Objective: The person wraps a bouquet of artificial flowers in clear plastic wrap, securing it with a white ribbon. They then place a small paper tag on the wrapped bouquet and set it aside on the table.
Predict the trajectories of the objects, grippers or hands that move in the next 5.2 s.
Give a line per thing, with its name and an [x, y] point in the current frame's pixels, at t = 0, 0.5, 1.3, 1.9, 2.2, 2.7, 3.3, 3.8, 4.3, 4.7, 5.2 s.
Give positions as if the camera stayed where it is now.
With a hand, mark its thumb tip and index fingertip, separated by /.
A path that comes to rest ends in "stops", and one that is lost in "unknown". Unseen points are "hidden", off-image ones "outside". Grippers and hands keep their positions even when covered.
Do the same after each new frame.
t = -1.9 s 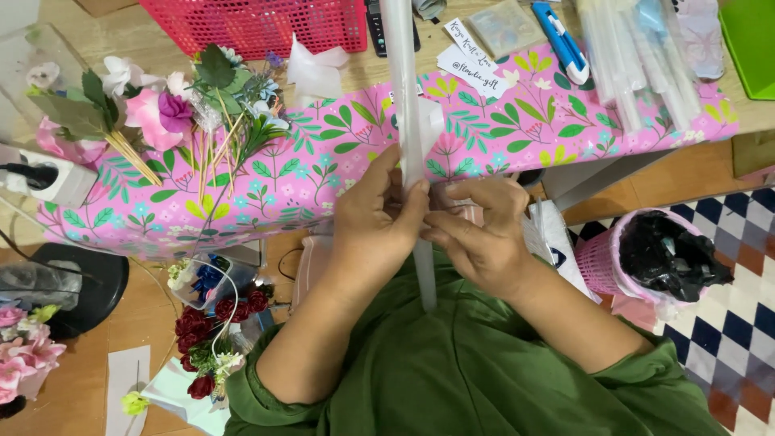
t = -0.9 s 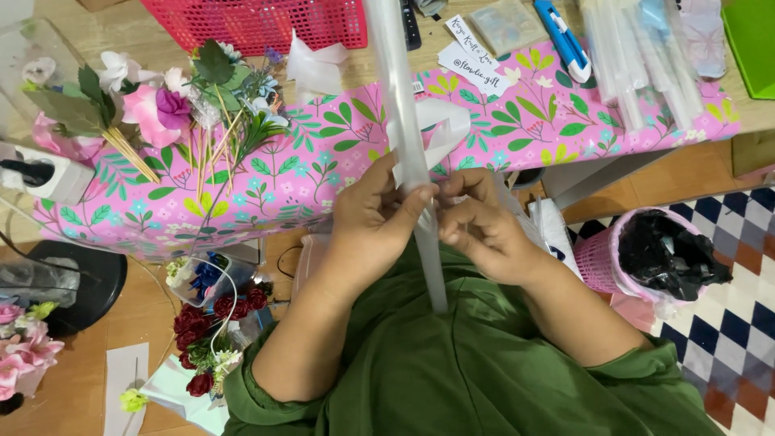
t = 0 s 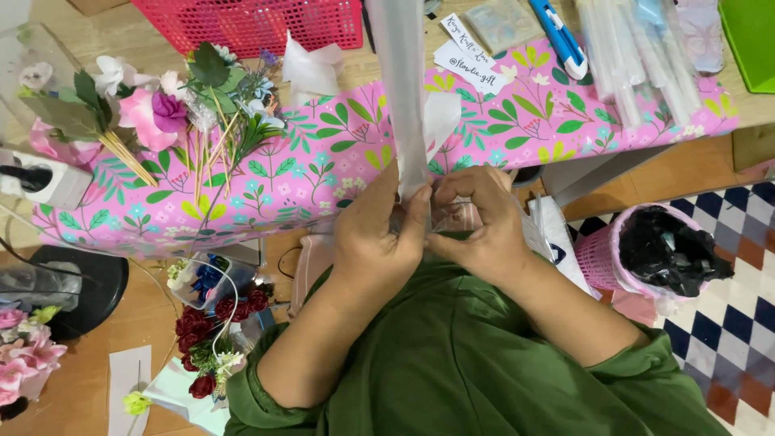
rolled clear plastic wrap with white ribbon loop: [407, 121] [396, 124] [348, 142] [311, 149] [287, 153] [246, 175] [289, 159] [306, 140] [316, 130] [318, 129] [282, 173]
small piece of clear tape: hidden hidden [436, 224] [446, 229] [455, 224] [486, 185] [633, 124] [589, 142] hidden hidden hidden
left hand: [429, 193]/[406, 159] [419, 191]/[399, 159] [407, 202]/[410, 184] [401, 221]/[403, 189] [401, 225]/[409, 203] [334, 222]/[332, 205] [357, 193]/[344, 159] [386, 192]/[374, 161] [412, 190]/[407, 171] [412, 207]/[367, 148] [345, 176]/[310, 146]
right hand: [414, 236]/[442, 199] [427, 215]/[433, 212] [447, 226]/[444, 226] [459, 231]/[455, 231] [463, 226]/[458, 226] [502, 184]/[498, 189] [639, 122]/[636, 120] [587, 155]/[586, 138] [453, 252]/[470, 182] [470, 226]/[471, 203] [474, 238]/[475, 204]

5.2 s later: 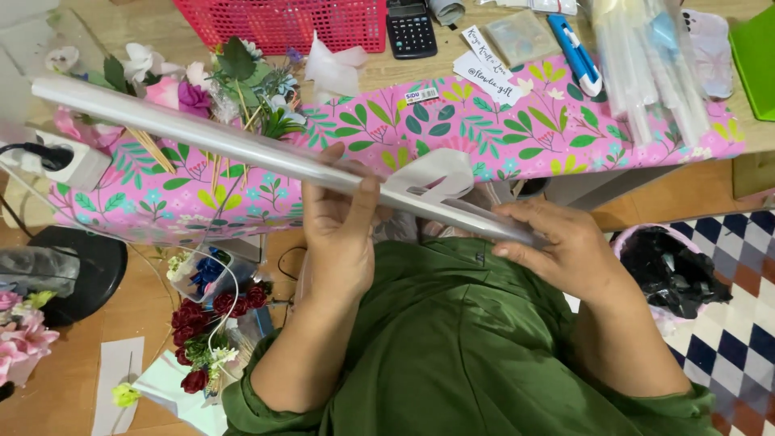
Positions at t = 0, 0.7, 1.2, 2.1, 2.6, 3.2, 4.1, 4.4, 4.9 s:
rolled clear plastic wrap with white ribbon loop: [309, 170] [377, 186] [395, 153] [404, 152] [415, 147] [411, 153] [417, 151] [420, 150] [422, 147]
narrow white handwritten paper tag: [489, 79] [489, 79] [489, 79] [489, 79] [488, 71] [488, 73] [492, 44] [440, 88] [424, 107]
left hand: [371, 177]/[338, 145] [353, 165]/[352, 159] [383, 135]/[393, 132] [386, 141]/[395, 126] [407, 137]/[408, 122] [408, 146]/[406, 129] [410, 147]/[407, 130] [410, 148]/[407, 131] [412, 142]/[415, 110]
right hand: [490, 246]/[493, 213] [491, 158]/[504, 134] [480, 130]/[469, 123] [486, 114]/[492, 92] [492, 87]/[509, 76] [503, 78]/[507, 85] [510, 52]/[507, 48] [464, 77]/[455, 74] [445, 102]/[443, 98]

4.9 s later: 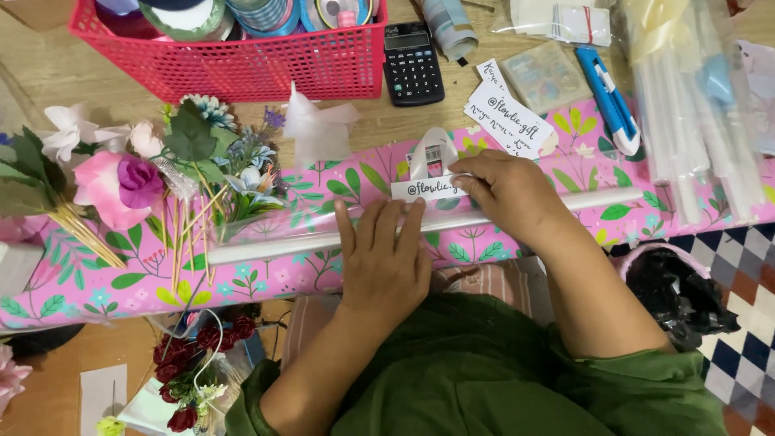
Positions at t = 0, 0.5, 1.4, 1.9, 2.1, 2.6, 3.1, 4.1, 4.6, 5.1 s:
small piece of clear tape: hidden hidden hidden hidden hidden hidden hidden hidden [639, 237] [656, 236]
left hand: [417, 236]/[421, 201] [584, 421]/[621, 385] [466, 239]/[426, 190] [467, 239]/[433, 188] [468, 240]/[438, 186] [469, 238]/[440, 184] [472, 237]/[446, 189] [480, 237]/[451, 191] [479, 244]/[449, 194] [477, 245]/[446, 193]
right hand: [455, 176]/[452, 167] [460, 178]/[454, 165] [453, 176]/[458, 160] [447, 219]/[455, 191] [447, 220]/[454, 186] [447, 217]/[455, 185] [570, 198]/[598, 150] outside [642, 240]/[646, 239] [676, 237]/[671, 241]

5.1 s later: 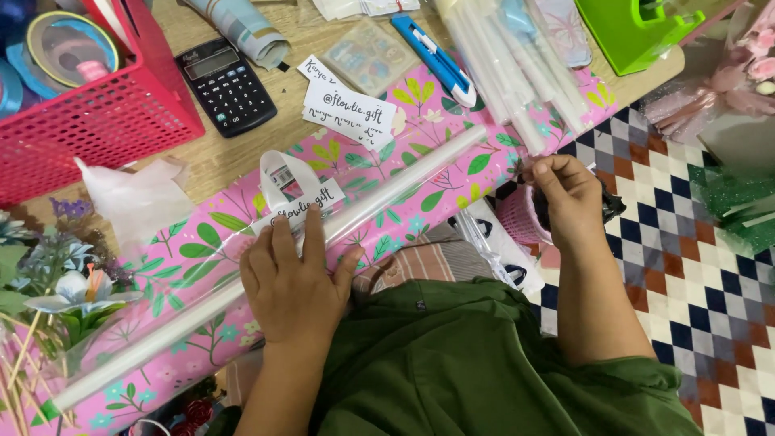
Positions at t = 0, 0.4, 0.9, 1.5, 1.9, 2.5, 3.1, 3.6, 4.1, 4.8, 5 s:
rolled clear plastic wrap with white ribbon loop: [300, 249] [290, 253] [282, 257] [282, 261] [282, 260] [279, 259] [280, 257] [281, 254] [282, 252] stops
narrow white handwritten paper tag: [299, 207] [296, 207] [289, 207] [290, 206] [290, 206] [286, 206] [285, 207] [286, 208] [285, 206] [285, 199] [291, 199]
small piece of clear tape: [523, 170] [482, 161] [328, 176] [321, 183] [321, 183] [322, 187] [321, 187] hidden hidden hidden hidden
left hand: [360, 249]/[312, 209] [357, 245]/[307, 208] [362, 243]/[300, 207] [359, 242]/[297, 206] [358, 242]/[298, 206] [357, 241]/[294, 206] [355, 241]/[297, 206] [360, 241]/[298, 205] [355, 240]/[298, 206] [355, 235]/[300, 201] [355, 238]/[305, 201]
right hand: [537, 165]/[536, 169] [496, 168]/[492, 160] [336, 176]/[335, 177] [326, 177]/[324, 182] [328, 179]/[324, 183] [325, 186]/[322, 186] [332, 229]/[327, 192] [327, 239]/[322, 179] [333, 240]/[316, 169] [347, 237]/[341, 187] [399, 240]/[412, 200]

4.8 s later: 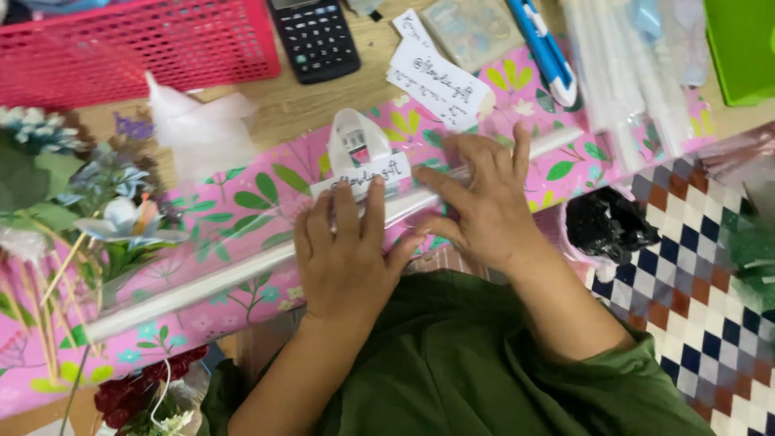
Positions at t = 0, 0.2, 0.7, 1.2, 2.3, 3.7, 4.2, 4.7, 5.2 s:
small piece of clear tape: hidden hidden hidden hidden [585, 197] [618, 187] [583, 193] [471, 215] [432, 285]
left hand: [427, 230]/[377, 180] [428, 234]/[381, 182] [429, 231]/[386, 183] [431, 232]/[389, 185] [432, 233]/[388, 185] [432, 234]/[388, 187] [428, 235]/[380, 185] [436, 283]/[406, 238] [415, 281]/[414, 284]
right hand: [416, 229]/[417, 172] [470, 243]/[494, 205] [563, 204]/[592, 195] [583, 196]/[582, 196] [592, 197]/[588, 201] [635, 191]/[628, 191] [602, 197]/[610, 188] [470, 231]/[490, 205] [434, 292]/[463, 270]

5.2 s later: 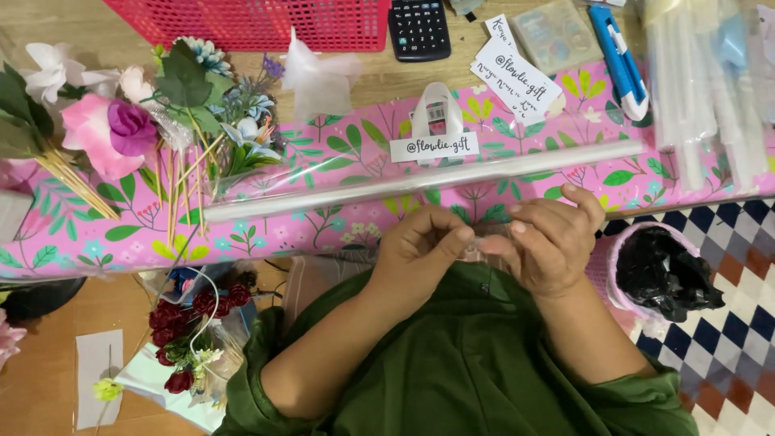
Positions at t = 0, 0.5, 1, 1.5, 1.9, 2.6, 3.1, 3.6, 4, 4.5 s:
narrow white handwritten paper tag: [435, 147] [435, 147] [435, 147] [425, 147] [424, 152] [425, 154] [428, 149] [426, 146] [430, 138] [450, 139]
small piece of clear tape: [482, 237] [466, 235] [468, 138] [384, 147] [388, 153] [387, 155] hidden hidden hidden hidden
left hand: [468, 229]/[465, 234] [463, 238]/[460, 224] [473, 224]/[440, 175] [477, 214]/[433, 159] [478, 216]/[435, 159] [480, 216]/[436, 159] [478, 215]/[436, 161] [477, 215]/[438, 162] [478, 209]/[436, 148] [448, 197]/[413, 155]
right hand: [482, 246]/[513, 226] [468, 245]/[471, 217] [475, 138]/[478, 133] [388, 147]/[392, 143] [391, 149]/[393, 150] [389, 148]/[365, 93] [376, 149]/[362, 87] [390, 99]/[369, 69] [478, 152]/[460, 148] [713, 96]/[740, 59]

